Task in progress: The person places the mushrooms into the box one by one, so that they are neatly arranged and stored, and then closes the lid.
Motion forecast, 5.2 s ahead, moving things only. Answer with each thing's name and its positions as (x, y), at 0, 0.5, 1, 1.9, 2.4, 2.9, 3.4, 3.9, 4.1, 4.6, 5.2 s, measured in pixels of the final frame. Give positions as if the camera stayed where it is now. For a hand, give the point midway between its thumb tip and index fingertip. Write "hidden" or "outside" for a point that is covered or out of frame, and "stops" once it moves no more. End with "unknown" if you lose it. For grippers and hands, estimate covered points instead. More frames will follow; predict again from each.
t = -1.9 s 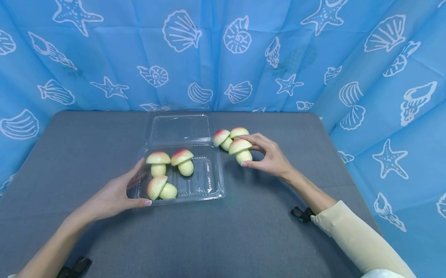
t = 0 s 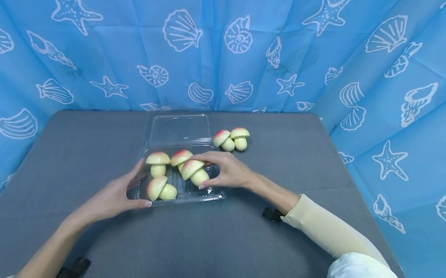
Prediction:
red-capped yellow toy mushroom: (195, 172) (187, 176) (186, 181) (184, 183) stops
right hand: (199, 175) (192, 177) (190, 183) (190, 183) (193, 182) (203, 172) (217, 161) (232, 152) (237, 147) (244, 137) (245, 137)

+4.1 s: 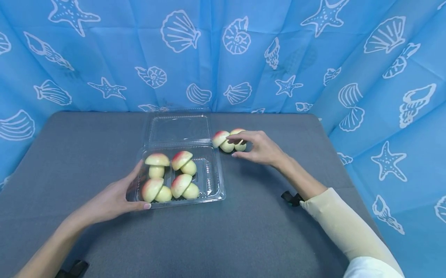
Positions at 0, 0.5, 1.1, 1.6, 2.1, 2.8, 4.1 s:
red-capped yellow toy mushroom: (239, 139) (239, 139) (239, 139) (238, 139) (240, 139) (243, 134) (219, 147)
right hand: (235, 148) (242, 138) (244, 138) (242, 139) (244, 139) (246, 135) (222, 147)

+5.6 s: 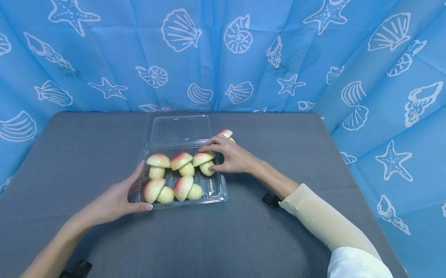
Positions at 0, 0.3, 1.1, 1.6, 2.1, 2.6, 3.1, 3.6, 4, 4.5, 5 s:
red-capped yellow toy mushroom: (225, 137) (225, 137) (225, 137) (225, 137) (224, 141) (225, 141) (227, 140) (230, 143) (230, 145) (228, 149) (223, 159)
right hand: (208, 161) (209, 159) (222, 146) (229, 141) (230, 142) (231, 140) (233, 141) (235, 142) (236, 145) (235, 149) (228, 159)

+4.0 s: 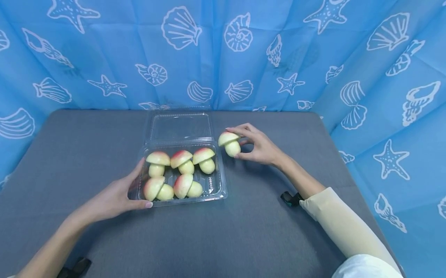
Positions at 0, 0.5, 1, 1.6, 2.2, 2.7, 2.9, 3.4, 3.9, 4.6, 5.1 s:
red-capped yellow toy mushroom: (230, 143) (228, 147) (223, 157) (212, 168) (206, 176) (208, 178) (209, 178) (208, 180) stops
right hand: (236, 143) (235, 147) (228, 158) (217, 168) (211, 177) (212, 179) (214, 177) (214, 178) (214, 177) (220, 162) (222, 145)

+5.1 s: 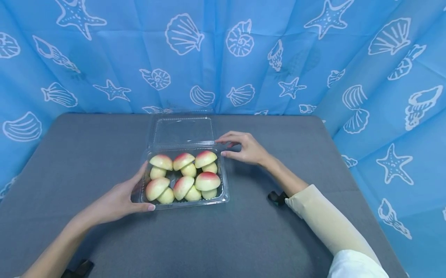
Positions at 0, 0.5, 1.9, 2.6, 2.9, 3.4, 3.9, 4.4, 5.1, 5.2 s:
clear plastic box with hinged lid: (185, 162) (185, 162) (187, 160) (188, 152) (190, 150) (189, 158) (189, 168) (188, 171) (188, 174) (189, 174)
right hand: (223, 148) (223, 140) (226, 130) (230, 127) (234, 126) (238, 134) (237, 146) (236, 153) (235, 168) (234, 171)

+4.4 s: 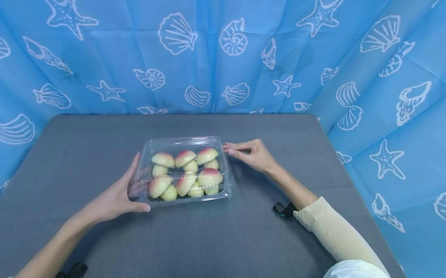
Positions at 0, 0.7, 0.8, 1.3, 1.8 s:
right hand: (231, 152) (230, 167) (230, 170) (229, 172) (228, 175)

